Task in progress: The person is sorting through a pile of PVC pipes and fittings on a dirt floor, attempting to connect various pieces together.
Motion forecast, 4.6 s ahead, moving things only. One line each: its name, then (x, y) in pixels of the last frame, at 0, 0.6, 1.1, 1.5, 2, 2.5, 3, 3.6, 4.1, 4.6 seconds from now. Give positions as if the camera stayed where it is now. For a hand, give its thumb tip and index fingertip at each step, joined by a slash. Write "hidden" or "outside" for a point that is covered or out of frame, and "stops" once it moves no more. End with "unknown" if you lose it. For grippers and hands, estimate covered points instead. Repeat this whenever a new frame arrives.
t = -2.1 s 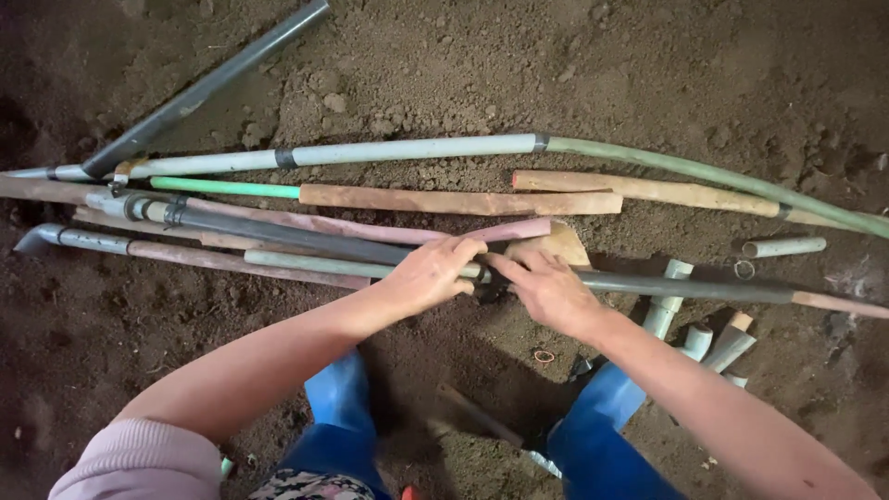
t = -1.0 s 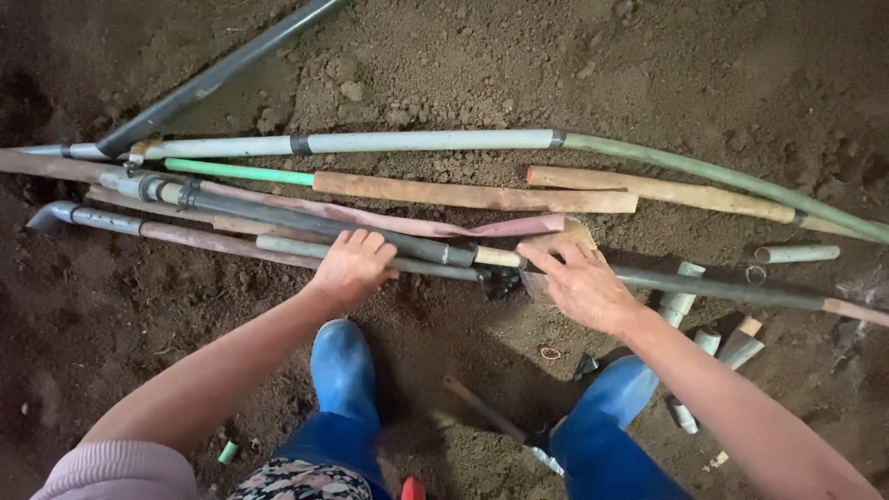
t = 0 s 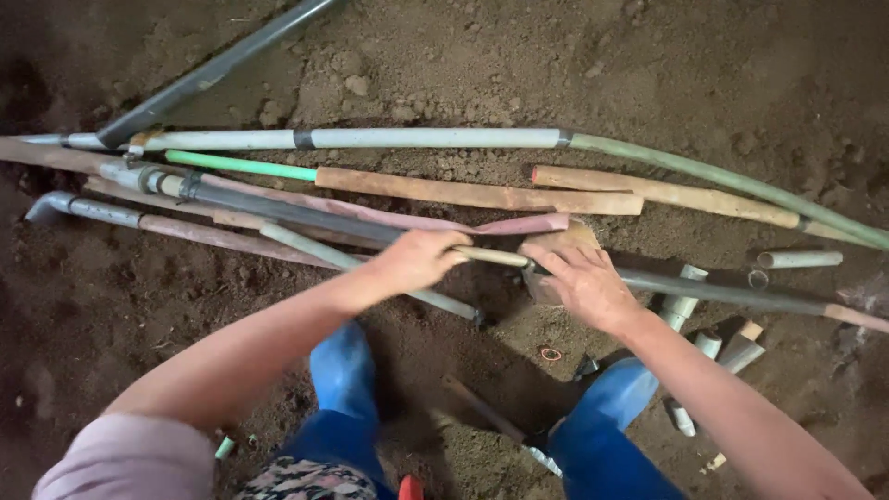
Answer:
pale green pipe: (368, 272) (368, 272) (368, 272) (368, 272) (368, 272) (368, 272) (375, 270) (373, 242) (384, 244) (389, 243)
dark pipe with pink hose extension: (708, 290) (737, 296) (855, 326) (737, 315) (749, 301) (725, 296) (710, 291) (707, 288) (713, 291) (716, 290)
short beige tube: (490, 256) (430, 309) stops
left hand: (468, 261)/(471, 250) (469, 268)/(487, 226) outside outside (807, 331)/(803, 264) (456, 253)/(446, 225) (377, 283)/(380, 265) (376, 258)/(377, 235) (394, 263)/(400, 238) (407, 260)/(413, 234)

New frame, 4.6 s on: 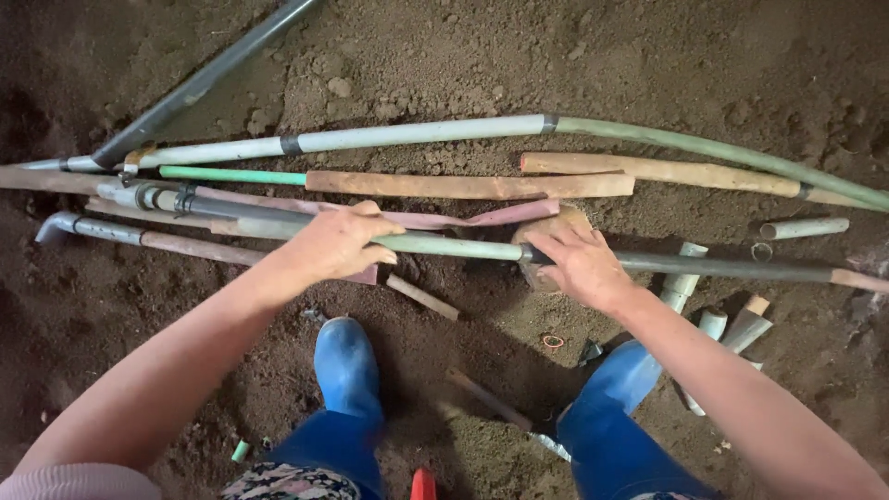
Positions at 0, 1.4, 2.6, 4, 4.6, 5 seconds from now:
dark grey pipe with valve: (271, 214) (264, 213) (219, 196) (290, 224) (309, 203) (333, 181)
pale green pipe: (378, 240) (448, 243) (464, 236) hidden hidden hidden
dark pipe with pink hose extension: (708, 265) (714, 265) (710, 259) (727, 257) (742, 261) (719, 260)
left hand: (398, 257)/(403, 230) (395, 258)/(402, 224) (346, 234)/(349, 212) (439, 242)/(438, 230) (428, 255)/(442, 201) (350, 222)/(349, 173)
right hand: (533, 272)/(520, 234) (537, 267)/(506, 236) (546, 264)/(517, 231) (556, 264)/(556, 240) (552, 263)/(559, 220) (677, 273)/(695, 246)

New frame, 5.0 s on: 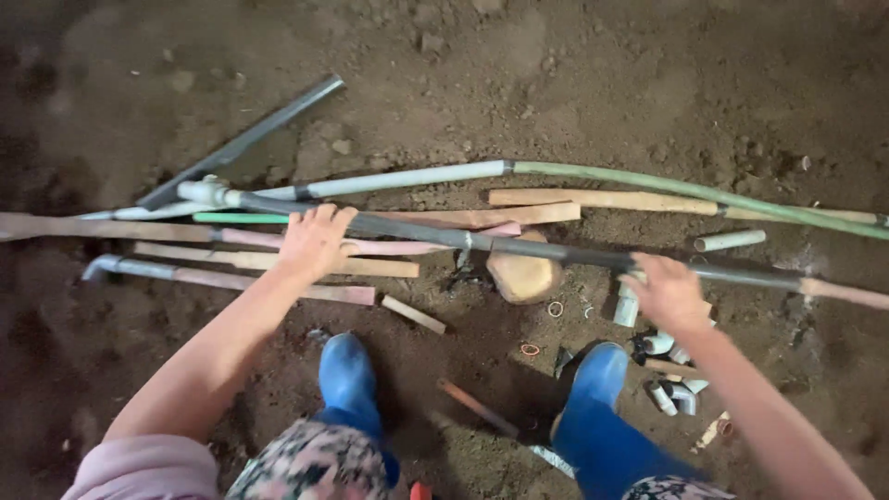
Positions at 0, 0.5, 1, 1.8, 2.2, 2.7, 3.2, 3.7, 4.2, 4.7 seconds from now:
dark grey pipe with valve: (340, 219) (340, 236) (314, 288) (365, 192) (362, 218) (276, 251) (188, 232) (194, 255) (267, 325) (267, 325)
pale green pipe: hidden hidden hidden hidden hidden hidden (471, 273) (448, 228) (438, 247) (465, 297)
dark pipe with pink hose extension: (653, 265) (670, 304) (705, 360) (656, 262) (779, 278) (853, 316) (729, 329) (767, 284) (746, 310) (712, 310)
left hand: (355, 250)/(354, 211) (343, 252)/(337, 198) (445, 377)/(447, 279) (359, 244)/(342, 199) (377, 266)/(367, 204) (390, 272)/(387, 231) (308, 268)/(323, 230) (182, 262)/(186, 251) (342, 236)/(346, 214) (451, 325)/(442, 298)
right hand: (622, 278)/(634, 256) (774, 247)/(799, 228) (605, 206)/(615, 184) (515, 230)/(515, 217) (541, 247)/(527, 229) (553, 287)/(541, 248) (546, 302)/(527, 268) (622, 267)/(597, 249) (598, 290)/(578, 276) (559, 312)/(541, 286)

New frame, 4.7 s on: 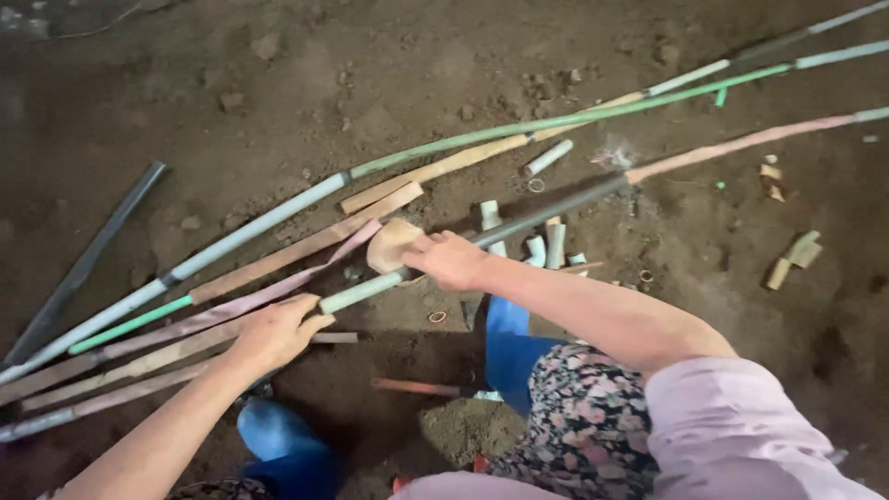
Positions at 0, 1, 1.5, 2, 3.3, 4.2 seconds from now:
pale green pipe: (340, 300) hidden hidden hidden (313, 267) (320, 319)
dark pipe with pink hose extension: (535, 218) (477, 258) (451, 296) (516, 242) (532, 184) (494, 201)
tan two-section tube: (153, 360) (153, 360) (153, 360) (153, 360) (153, 360) (128, 340)
right hand: (431, 276)/(405, 262) (577, 175)/(602, 163) (606, 212)/(615, 221) (721, 149)/(733, 163) (467, 233)/(454, 222) (453, 240)/(441, 221)

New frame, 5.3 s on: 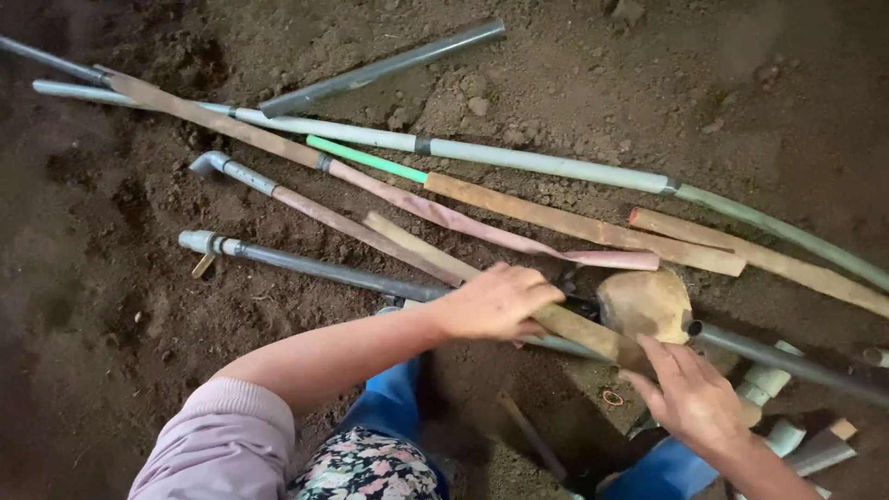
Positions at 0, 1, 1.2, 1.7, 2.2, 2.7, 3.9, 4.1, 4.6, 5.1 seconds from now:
dark pipe with pink hose extension: (799, 365) (799, 365) (799, 365) (799, 365) (799, 365) (799, 365) (804, 365) (798, 364) (888, 403) (888, 403)
tan two-section tube: (493, 285) (541, 190) (522, 172) (536, 221) (433, 231) (419, 230) stops
left hand: (545, 335)/(558, 296) (546, 271)/(533, 250) (554, 239)/(571, 246) (587, 300)/(588, 280) (446, 229)/(448, 238) (464, 243)/(460, 234) (472, 245)/(484, 225) (470, 230)/(488, 221) (497, 258)/(497, 236) (498, 260)/(502, 240)
right hand: (625, 377)/(645, 337) (617, 341)/(625, 339) (592, 350)/(603, 325) (594, 372)/(604, 337) (643, 361)/(648, 336) (640, 379)/(642, 354) (651, 317)/(668, 281) (657, 324)/(667, 330) (641, 336)/(657, 337) (638, 335)/(658, 349)

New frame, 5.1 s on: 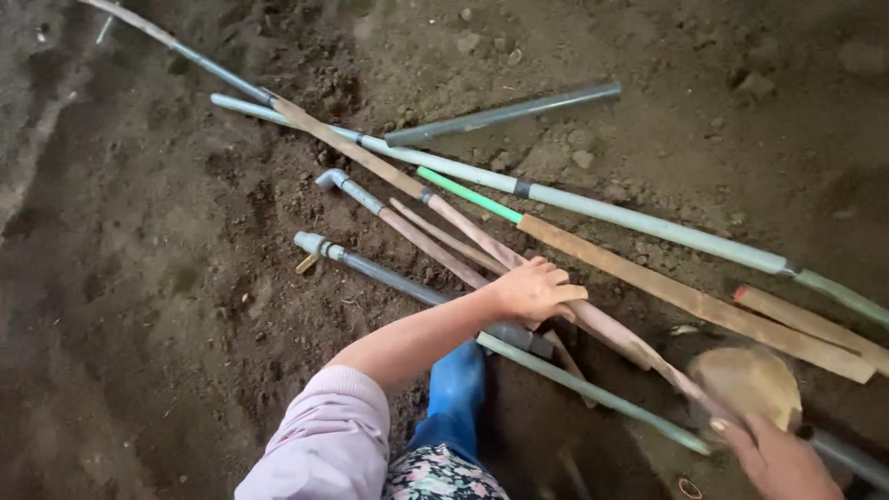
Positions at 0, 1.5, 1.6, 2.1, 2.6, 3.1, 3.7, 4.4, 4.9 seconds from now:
long pink and tan flat hose: (535, 275) (565, 274) (567, 272) (513, 314) (531, 397) (511, 383) (469, 488) (505, 408) (465, 428)
left hand: (574, 313)/(582, 295) (611, 319)/(623, 295) (615, 313)/(629, 287) (676, 347)/(679, 295) (772, 479)/(783, 407) (739, 440)/(772, 363) outside/(810, 450) (624, 439)/(700, 375) (470, 490)/(546, 444)
right hand: (721, 426)/(744, 447) (803, 388)/(809, 383) (831, 396)/(851, 382) (877, 450)/outside (779, 423)/(816, 399) (774, 387)/(794, 358) (763, 486)/(809, 440) (711, 473)/(717, 441) outside

